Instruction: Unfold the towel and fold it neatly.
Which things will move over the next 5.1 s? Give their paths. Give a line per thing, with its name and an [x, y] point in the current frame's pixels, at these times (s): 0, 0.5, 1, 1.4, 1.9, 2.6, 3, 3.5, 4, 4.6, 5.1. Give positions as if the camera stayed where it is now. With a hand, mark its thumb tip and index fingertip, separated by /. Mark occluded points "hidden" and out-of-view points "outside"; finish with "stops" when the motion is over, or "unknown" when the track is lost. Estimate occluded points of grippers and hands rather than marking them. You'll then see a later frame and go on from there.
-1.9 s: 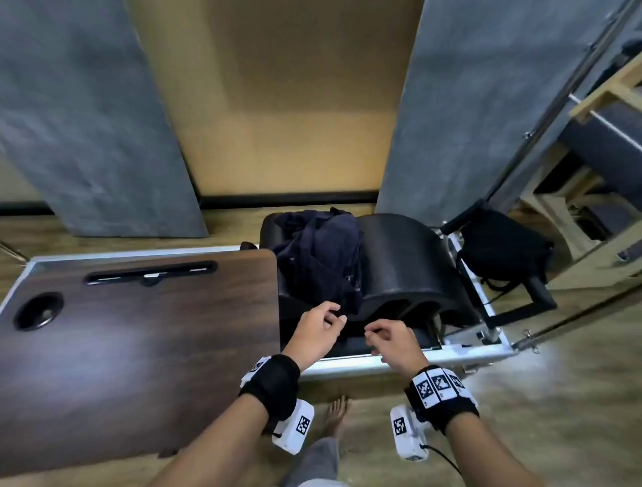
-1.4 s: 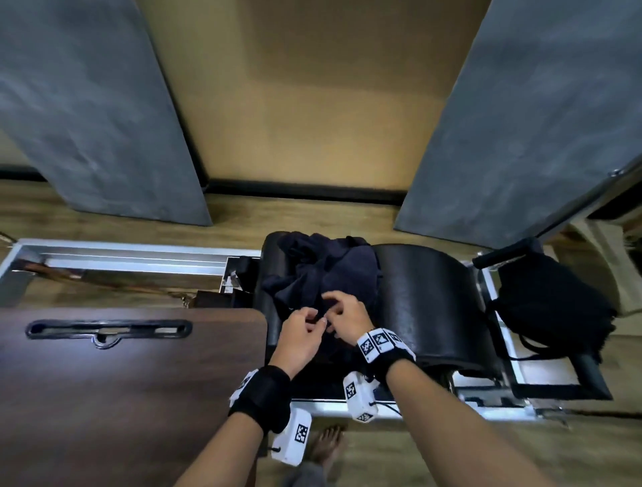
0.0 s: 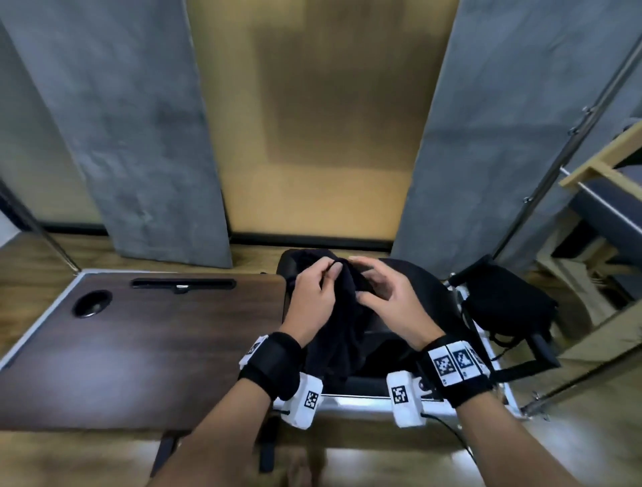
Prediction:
dark navy towel with white logo: [339, 316] [313, 378] [217, 436] [167, 435] [149, 441] [192, 363] [198, 355] [178, 354] [168, 379] [158, 371] [172, 357]
left hand: [335, 263]/[334, 280] [263, 356]/[267, 365] [163, 454]/[171, 454] [43, 468]/[21, 474] outside [118, 286]/[119, 286] [144, 276]/[146, 276] [142, 329]/[141, 332] [109, 416]/[106, 406] [98, 375]/[95, 377] [140, 323]/[137, 315]
right hand: [356, 291]/[351, 262] [337, 357]/[328, 343] [186, 435]/[176, 430] [179, 405]/[165, 414] [221, 354]/[216, 363] [253, 295]/[252, 297] [259, 281]/[259, 282] [240, 335]/[237, 332] [227, 418]/[239, 414] [231, 363]/[229, 368] [226, 325]/[234, 323]

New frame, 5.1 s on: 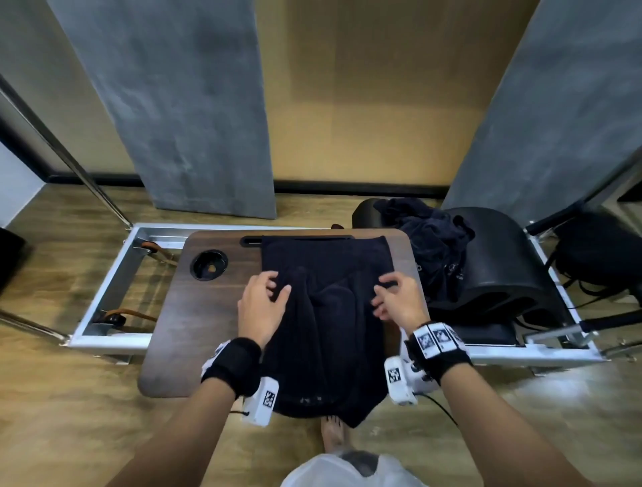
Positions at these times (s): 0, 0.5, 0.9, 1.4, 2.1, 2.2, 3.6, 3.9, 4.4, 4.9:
dark navy towel with white logo: [326, 321] [326, 325] [327, 325] [325, 325] [328, 297] [330, 291] [327, 274] [318, 259] [311, 255] [301, 280]
left hand: [288, 287]/[279, 278] [274, 332]/[268, 339] [284, 353]/[279, 346] [275, 407]/[278, 393] [289, 319]/[273, 299] [281, 295]/[276, 288] [264, 232]/[256, 229] [243, 214]/[240, 218] [195, 188]/[193, 204] [187, 204]/[190, 201]
right hand: [378, 287]/[382, 285] [383, 336]/[387, 338] [381, 357]/[368, 344] [346, 386]/[346, 379] [381, 286]/[384, 283] [384, 267]/[394, 266] [389, 234]/[387, 235] [401, 227]/[403, 223] [439, 192]/[442, 199] [429, 210]/[427, 214]

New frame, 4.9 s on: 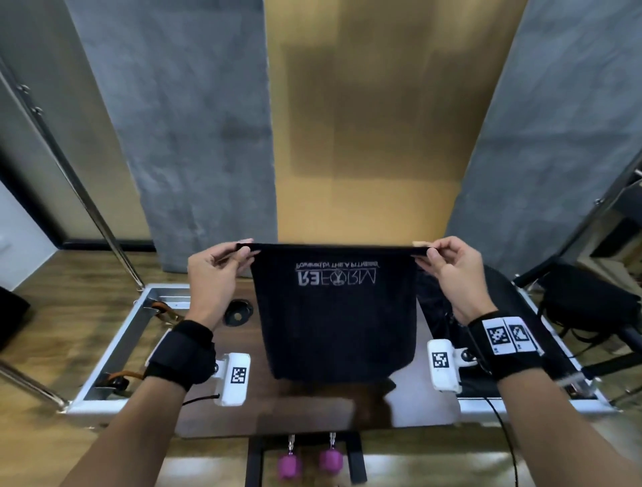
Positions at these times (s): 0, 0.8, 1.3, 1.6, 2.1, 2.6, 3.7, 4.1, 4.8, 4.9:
dark navy towel with white logo: [334, 311] [336, 322] [333, 303] [331, 365] [333, 362] [330, 354] [332, 342] [331, 338] [336, 358] [336, 361]
left hand: [246, 250]/[250, 248] [240, 242]/[247, 254] [239, 298]/[251, 317] [257, 381]/[261, 408] [286, 386]/[279, 383] [281, 446]/[282, 396] [285, 296]/[280, 293] [336, 344]/[334, 350] [316, 434]/[317, 390] [299, 440]/[310, 406]
right hand: [431, 252]/[430, 254] [435, 244]/[432, 249] [428, 306]/[419, 317] [405, 390]/[405, 409] [387, 388]/[380, 383] [378, 445]/[368, 388] [393, 311]/[395, 312] [382, 331]/[375, 329] [346, 432]/[338, 410] [344, 441]/[340, 410]

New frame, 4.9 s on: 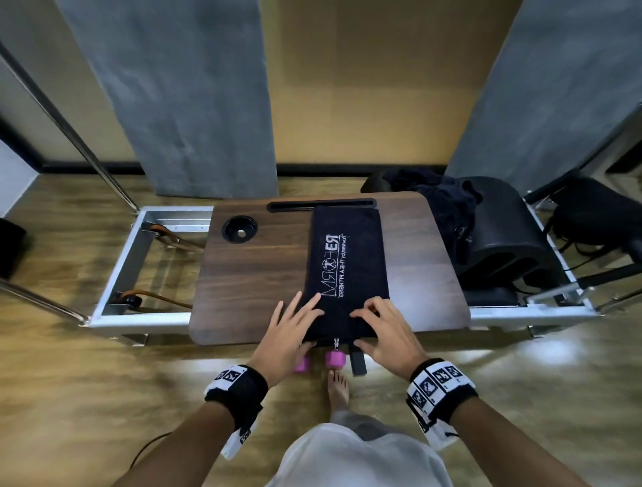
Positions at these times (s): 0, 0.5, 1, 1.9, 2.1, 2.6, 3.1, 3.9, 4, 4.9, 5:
dark navy towel with white logo: [347, 273] [348, 270] [346, 269] [348, 262] [349, 261] [349, 260] [350, 259] [348, 248] [347, 244] [349, 226] [346, 228]
left hand: [314, 343]/[323, 314] [312, 321]/[314, 320] [316, 300]/[308, 304] [336, 291]/[337, 295] [342, 289]/[341, 288] [332, 279]/[331, 277] [341, 291]/[331, 269] [340, 264]/[331, 244] [336, 259]/[330, 243] [334, 204]/[321, 222] [332, 204]/[317, 220]
right hand: [357, 343]/[353, 317] [374, 320]/[364, 307] [365, 323]/[367, 317] [358, 306]/[363, 296] [370, 303]/[361, 293] [358, 296]/[364, 279] [371, 284]/[361, 267] [371, 256]/[362, 244] [368, 248]/[366, 235] [370, 209]/[377, 225] [368, 211]/[376, 225]

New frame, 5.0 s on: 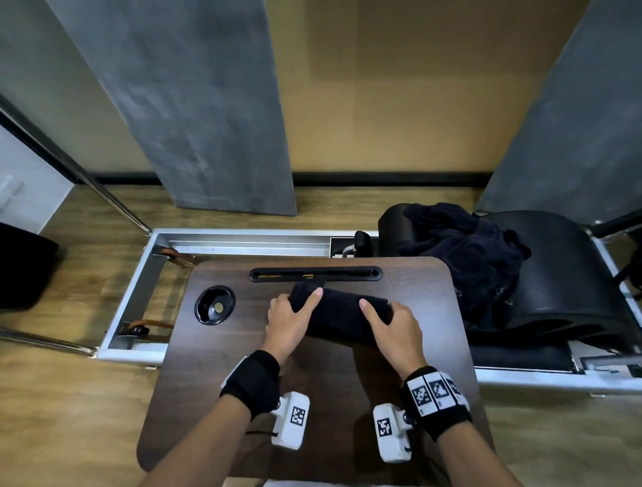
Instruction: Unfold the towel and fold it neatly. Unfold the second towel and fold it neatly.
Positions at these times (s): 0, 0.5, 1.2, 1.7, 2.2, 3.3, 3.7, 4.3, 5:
dark navy towel with white logo: [339, 313] [299, 304] [238, 286] [230, 288] stops
dark navy towel with white logo: hidden hidden hidden hidden hidden [480, 266] [480, 266] [477, 247] [584, 246]
left hand: [319, 289]/[304, 298] [277, 290]/[257, 280] [207, 270]/[198, 276] [187, 272]/[194, 286] [194, 284]/[182, 278] [517, 377]/[509, 394] [542, 323]/[539, 337] [490, 252]/[494, 261] [602, 239]/[585, 230]
right hand: [365, 301]/[378, 311] [326, 298]/[332, 281] [254, 275]/[270, 278] [257, 278]/[258, 304] [257, 290]/[284, 286] [539, 383]/[528, 387] [571, 336]/[562, 337] [508, 270]/[502, 259] [626, 191]/[625, 199]

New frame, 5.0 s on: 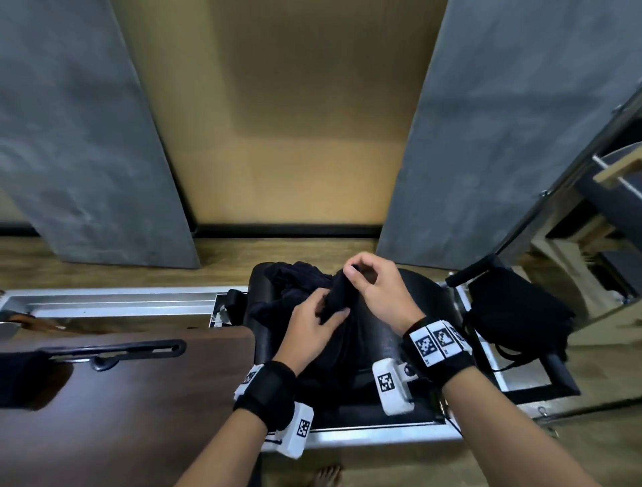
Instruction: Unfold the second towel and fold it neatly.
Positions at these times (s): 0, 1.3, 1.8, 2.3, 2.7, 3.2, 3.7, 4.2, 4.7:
dark navy towel with white logo: [336, 316] outside outside outside outside outside outside outside outside
left hand: [348, 310]/[341, 300] outside outside outside unknown
right hand: [348, 268]/[346, 276] outside outside outside unknown

